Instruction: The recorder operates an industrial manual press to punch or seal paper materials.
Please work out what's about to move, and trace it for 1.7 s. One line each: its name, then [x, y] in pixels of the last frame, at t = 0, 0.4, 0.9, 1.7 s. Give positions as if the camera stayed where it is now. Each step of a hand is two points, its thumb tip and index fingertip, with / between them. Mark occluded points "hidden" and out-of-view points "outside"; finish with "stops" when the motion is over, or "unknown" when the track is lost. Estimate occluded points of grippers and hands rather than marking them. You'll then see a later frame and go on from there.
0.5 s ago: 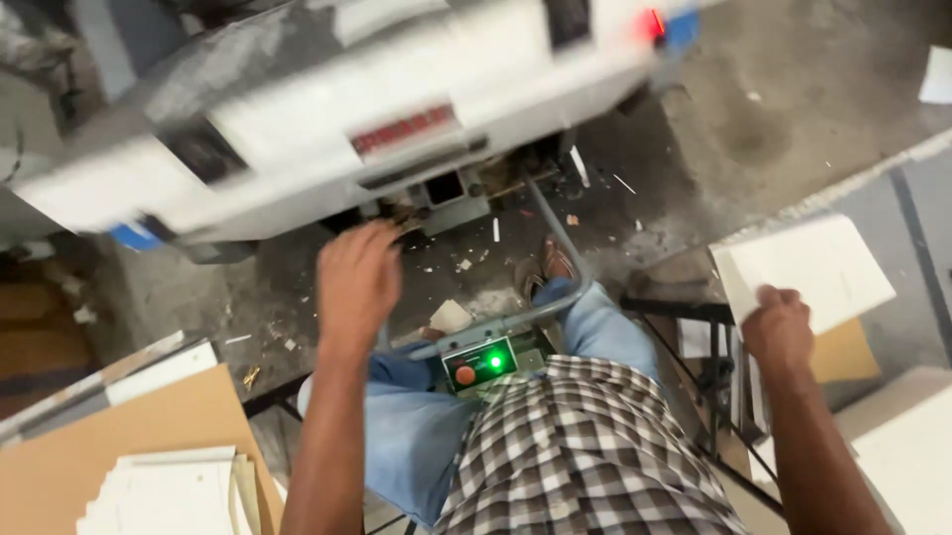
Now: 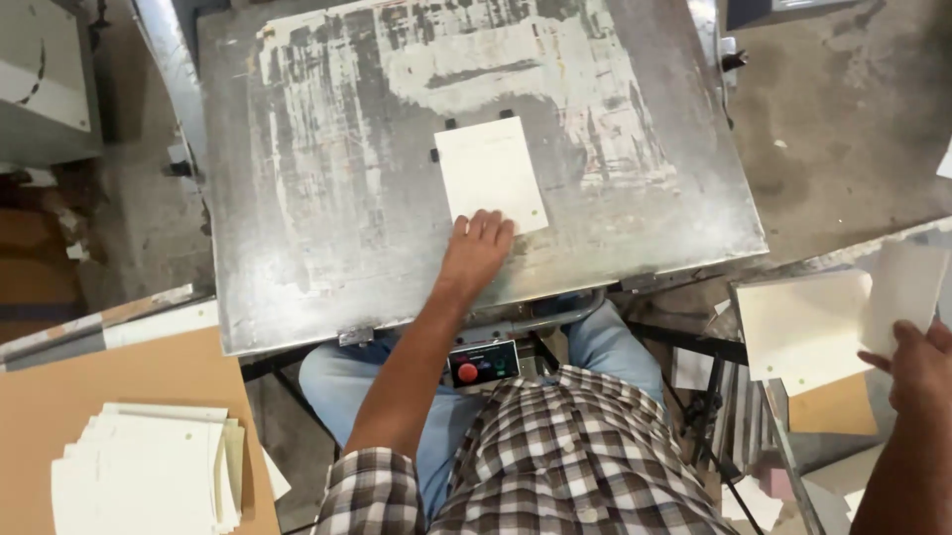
white paper card: [491, 177] [450, 191] [88, 474] [127, 503]
white paper card: [906, 296] [597, 170] [493, 189] [489, 189]
left hand: [490, 248]/[503, 220] [426, 215]/[443, 191] [131, 502]/[125, 487] [299, 491]/[281, 472]
right hand: [898, 323]/[906, 316] [634, 230]/[622, 208] [533, 238]/[513, 217] [523, 236]/[504, 216]

